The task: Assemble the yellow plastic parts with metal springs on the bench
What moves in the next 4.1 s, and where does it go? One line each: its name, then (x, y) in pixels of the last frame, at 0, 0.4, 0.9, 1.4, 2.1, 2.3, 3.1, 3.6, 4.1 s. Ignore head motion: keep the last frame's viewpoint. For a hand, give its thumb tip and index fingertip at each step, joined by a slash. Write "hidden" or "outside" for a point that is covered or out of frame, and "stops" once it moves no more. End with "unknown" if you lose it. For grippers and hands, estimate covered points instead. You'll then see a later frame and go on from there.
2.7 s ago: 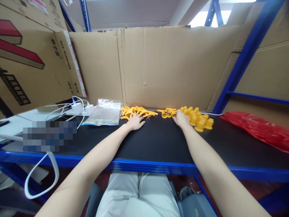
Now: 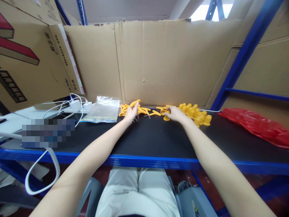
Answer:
yellow T-handle corkscrew: (135, 105) (137, 107) (134, 106) (135, 106) (140, 113) stops
yellow flanged plastic sleeve: (167, 117) (161, 116) (157, 115) (156, 114) stops
left hand: (138, 102)/(139, 104) (140, 105)/(140, 104) (138, 104)/(136, 102) (138, 106)/(137, 103) (142, 116)/(141, 112) stops
right hand: (164, 113)/(166, 111) (159, 120)/(162, 118) (159, 119)/(158, 115) (156, 118)/(157, 114) (155, 118)/(155, 113) (156, 116)/(156, 111) (156, 114)/(158, 118) (157, 110)/(157, 116) (157, 113)/(156, 116)

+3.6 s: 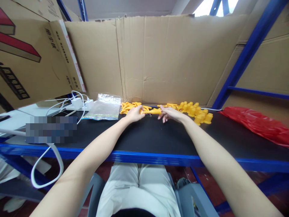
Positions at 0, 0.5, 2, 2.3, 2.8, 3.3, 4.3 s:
yellow T-handle corkscrew: (143, 111) (143, 111) (143, 112) (143, 112) (143, 112) (159, 100) (171, 97)
yellow flanged plastic sleeve: (156, 112) (155, 112) (155, 113) (154, 112) (154, 112) (171, 101) (179, 100)
left hand: (145, 114)/(143, 111) (145, 114)/(143, 111) (146, 115)/(143, 111) (145, 115)/(142, 111) (146, 116)/(143, 111) (146, 113)/(146, 106) (153, 116)/(153, 115)
right hand: (158, 108)/(158, 114) (158, 111)/(157, 114) (157, 110)/(156, 113) (157, 112)/(157, 114) (157, 111)/(157, 113) (173, 98)/(172, 101) (174, 99)/(180, 99)

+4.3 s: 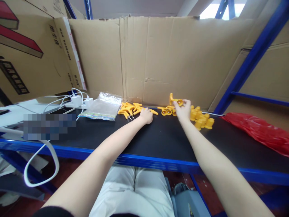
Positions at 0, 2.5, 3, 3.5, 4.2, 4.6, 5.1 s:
yellow T-handle corkscrew: (172, 99) (172, 107) stops
yellow flanged plastic sleeve: (180, 103) (178, 112) (178, 112) (178, 112) hidden hidden hidden
yellow T-handle corkscrew: (154, 112) (152, 107) (137, 96) (134, 99) (135, 101) (137, 102) (139, 102)
yellow flanged plastic sleeve: hidden hidden hidden hidden (175, 120) (164, 115) (156, 117)
left hand: (153, 117)/(153, 117) (146, 113)/(150, 107) (140, 100)/(134, 96) (139, 98)/(141, 99) (141, 98)/(140, 98) (142, 99)/(141, 98) (144, 103)/(142, 99)

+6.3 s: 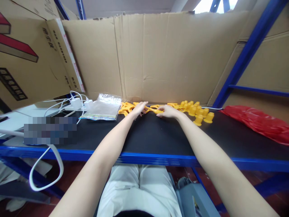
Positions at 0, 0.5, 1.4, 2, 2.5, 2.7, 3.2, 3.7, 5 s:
left hand: (148, 104)/(147, 106) (146, 115)/(147, 112) (145, 114)/(146, 111) (145, 113)/(145, 111) (146, 113)/(146, 110) (148, 113)/(148, 110) (148, 113)/(148, 109) (149, 114)/(148, 110) (154, 115)/(149, 109)
right hand: (157, 116)/(156, 114) (159, 116)/(157, 112) (160, 114)/(158, 111) (158, 113)/(158, 113) (155, 110)/(158, 112) (155, 104)/(160, 112) (158, 107)/(159, 114) (156, 105)/(158, 110) (159, 105)/(160, 113)

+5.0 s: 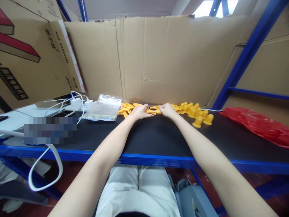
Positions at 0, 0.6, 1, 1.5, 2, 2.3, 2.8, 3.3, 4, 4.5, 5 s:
yellow T-handle corkscrew: (147, 110) (146, 110) (146, 110) (147, 110) (150, 110) (150, 110) (148, 110) (147, 110) (147, 110) (151, 102) (150, 102)
yellow flanged plastic sleeve: (158, 112) (159, 111) (157, 111) (160, 112) (163, 112) (163, 112) (160, 111) (159, 111) (158, 110) (164, 102) (160, 106)
left hand: (154, 116)/(149, 110) (151, 115)/(147, 110) (151, 115)/(147, 110) (151, 114)/(148, 109) (152, 113)/(151, 108) (152, 112)/(150, 107) (149, 113)/(149, 108) (148, 113)/(147, 108) (148, 112)/(147, 107) (152, 111)/(149, 102) (148, 117)/(149, 114)
right hand: (159, 107)/(160, 114) (156, 114)/(157, 112) (156, 112)/(160, 114) (156, 111)/(159, 113) (162, 110)/(163, 113) (162, 110)/(163, 113) (159, 108)/(159, 114) (155, 112)/(157, 113) (156, 111)/(157, 112) (166, 101)/(164, 103) (159, 110)/(158, 104)

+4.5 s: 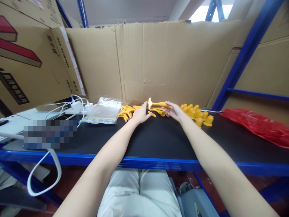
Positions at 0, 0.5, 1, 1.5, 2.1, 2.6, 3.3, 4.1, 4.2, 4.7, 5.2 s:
yellow T-handle corkscrew: (151, 104) (150, 104) (152, 109) (155, 108) stops
yellow flanged plastic sleeve: (164, 104) (160, 108) (158, 112) stops
yellow T-handle corkscrew: (153, 115) (153, 115) (152, 116) (153, 118) (153, 118) (154, 115) (145, 102) (140, 103) stops
yellow flanged plastic sleeve: hidden hidden hidden hidden hidden hidden hidden (191, 122) (187, 121) (175, 115) (176, 119)
left hand: (151, 113)/(149, 104) (148, 119)/(149, 116) (148, 119)/(149, 116) (149, 118)/(148, 118) (147, 117)/(147, 117) (148, 116)/(148, 117) (146, 108)/(145, 109) (144, 106)/(143, 107) (144, 107)/(142, 106) stops
right hand: (165, 103)/(164, 105) (159, 112)/(158, 106) (157, 116)/(156, 111) (158, 115)/(157, 109) (162, 113)/(161, 113) (165, 112)/(165, 108) (178, 109)/(184, 107) (176, 114)/(179, 114) (175, 114)/(176, 113) (171, 113)/(171, 110) (174, 120)/(169, 117)

